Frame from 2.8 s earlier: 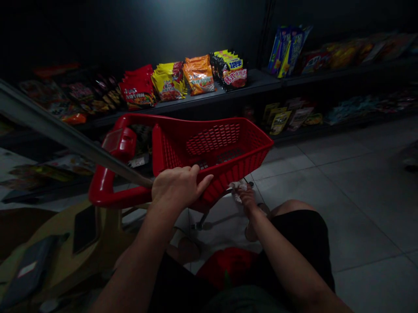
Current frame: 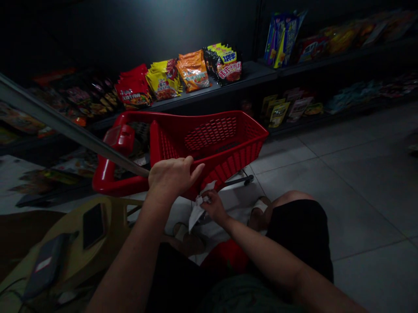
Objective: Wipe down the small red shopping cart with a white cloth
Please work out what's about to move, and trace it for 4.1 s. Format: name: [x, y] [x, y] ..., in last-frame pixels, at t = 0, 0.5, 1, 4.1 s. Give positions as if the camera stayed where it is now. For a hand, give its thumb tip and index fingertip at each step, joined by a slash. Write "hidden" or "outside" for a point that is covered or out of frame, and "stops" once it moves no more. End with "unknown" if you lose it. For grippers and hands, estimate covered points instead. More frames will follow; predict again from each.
white cloth: [199, 206] [202, 208] [205, 209] [239, 179]

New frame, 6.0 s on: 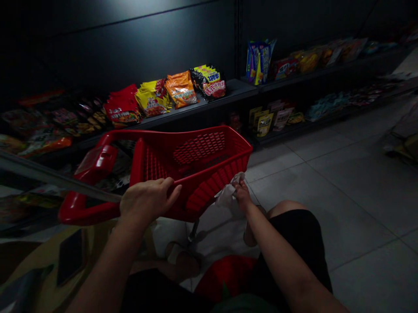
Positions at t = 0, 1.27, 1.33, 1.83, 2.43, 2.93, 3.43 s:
white cloth: [229, 191] [235, 192] [235, 195] [238, 180] [232, 185] [208, 170] [185, 173]
left hand: [179, 185]/[167, 187] [176, 182]/[166, 188] [177, 182]/[166, 188] [171, 185]/[161, 190] [170, 185]/[161, 190] [168, 189]/[159, 194] [169, 184]/[166, 187]
right hand: [234, 182]/[234, 177] [238, 178]/[239, 172] [237, 178]/[238, 171] [237, 185]/[238, 177] [233, 182]/[233, 175] [215, 176]/[208, 169] [192, 188]/[187, 174]

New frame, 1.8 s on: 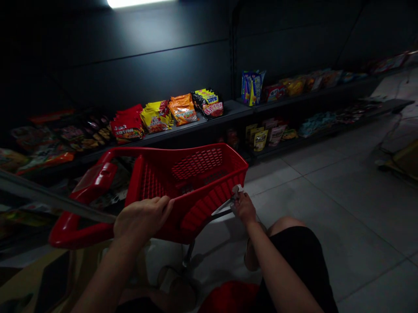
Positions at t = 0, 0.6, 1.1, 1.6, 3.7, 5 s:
small red shopping cart: [167, 190] [167, 192] [167, 190] [173, 184] [178, 179] [167, 180]
white cloth: [236, 196] [230, 201] [207, 186] [184, 189] [191, 241] [206, 212]
left hand: [170, 201]/[161, 207] [169, 201]/[160, 207] [167, 205]/[158, 211] [169, 200]/[165, 204] [184, 194]/[177, 192] [171, 197]/[167, 203]
right hand: [235, 201]/[236, 193] [231, 198]/[231, 191] [214, 192]/[206, 185] [191, 204]/[186, 190] [193, 224]/[188, 222] [208, 211]/[206, 206]

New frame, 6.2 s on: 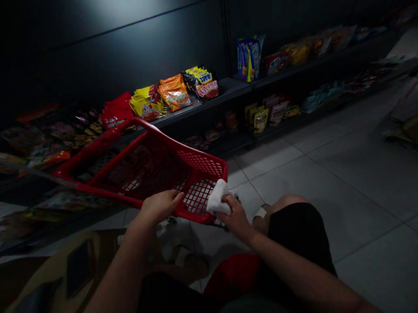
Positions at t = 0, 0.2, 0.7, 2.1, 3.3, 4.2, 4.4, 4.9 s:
small red shopping cart: [153, 174] [150, 171] [152, 172] [120, 200] [137, 191] [146, 181] [145, 176] [142, 176]
white cloth: [217, 198] [227, 177] [217, 215] [224, 216] [216, 221] [223, 182] [195, 244] [213, 203]
left hand: [185, 193]/[181, 201] [194, 191]/[191, 198] [192, 193]/[192, 196] [188, 204]/[188, 206] [206, 224]/[208, 228] [202, 205]/[204, 210] [198, 201]/[197, 210] [197, 203]/[193, 213]
right hand: [219, 207]/[218, 198] [226, 182]/[227, 174] [221, 195]/[223, 194] [231, 183]/[226, 181] [215, 234]/[214, 225] [222, 187]/[221, 180] [206, 245]/[201, 238] [218, 202]/[212, 197]

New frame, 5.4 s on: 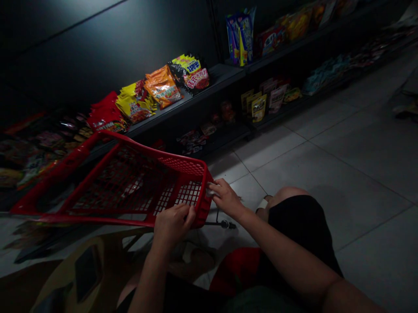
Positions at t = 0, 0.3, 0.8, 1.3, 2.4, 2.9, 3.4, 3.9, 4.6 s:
white cloth: [210, 190] [213, 185] [216, 183] [212, 201] [202, 230] [201, 221] [204, 216] [206, 217] [210, 218]
left hand: [191, 209]/[189, 218] [192, 213]/[188, 223] [193, 214]/[188, 227] [192, 208]/[190, 218] [188, 204]/[186, 213] [189, 202]/[187, 211] stops
right hand: [215, 196]/[206, 190] [219, 190]/[211, 184] [219, 187]/[211, 178] [214, 211]/[207, 199] [206, 234]/[197, 224] [208, 227]/[198, 220] [210, 221]/[201, 211] [211, 221]/[203, 211] [213, 223]/[205, 212]

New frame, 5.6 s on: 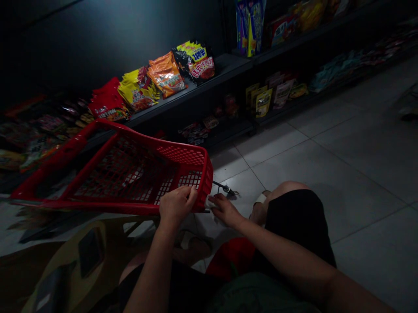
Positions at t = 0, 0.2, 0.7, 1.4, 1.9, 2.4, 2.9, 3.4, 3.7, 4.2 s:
white cloth: [210, 203] [217, 204] [213, 199] [213, 203] [219, 204] [222, 203] [220, 196] [220, 194] [218, 188] [221, 196]
left hand: [193, 187]/[190, 197] [193, 188]/[190, 197] [195, 190]/[191, 200] [194, 192]/[191, 202] [194, 195]/[190, 205] [195, 196]/[192, 208] [196, 198]/[192, 209] [196, 199]/[192, 211] [196, 198]/[193, 209] [196, 198]/[194, 207]
right hand: [214, 210]/[207, 199] [217, 203]/[210, 195] [215, 202]/[209, 191] [215, 207]/[210, 195] [218, 200]/[211, 190] [220, 197]/[216, 190] [220, 191]/[216, 181] [221, 193]/[216, 182] [220, 195]/[214, 183] [221, 190]/[215, 182]

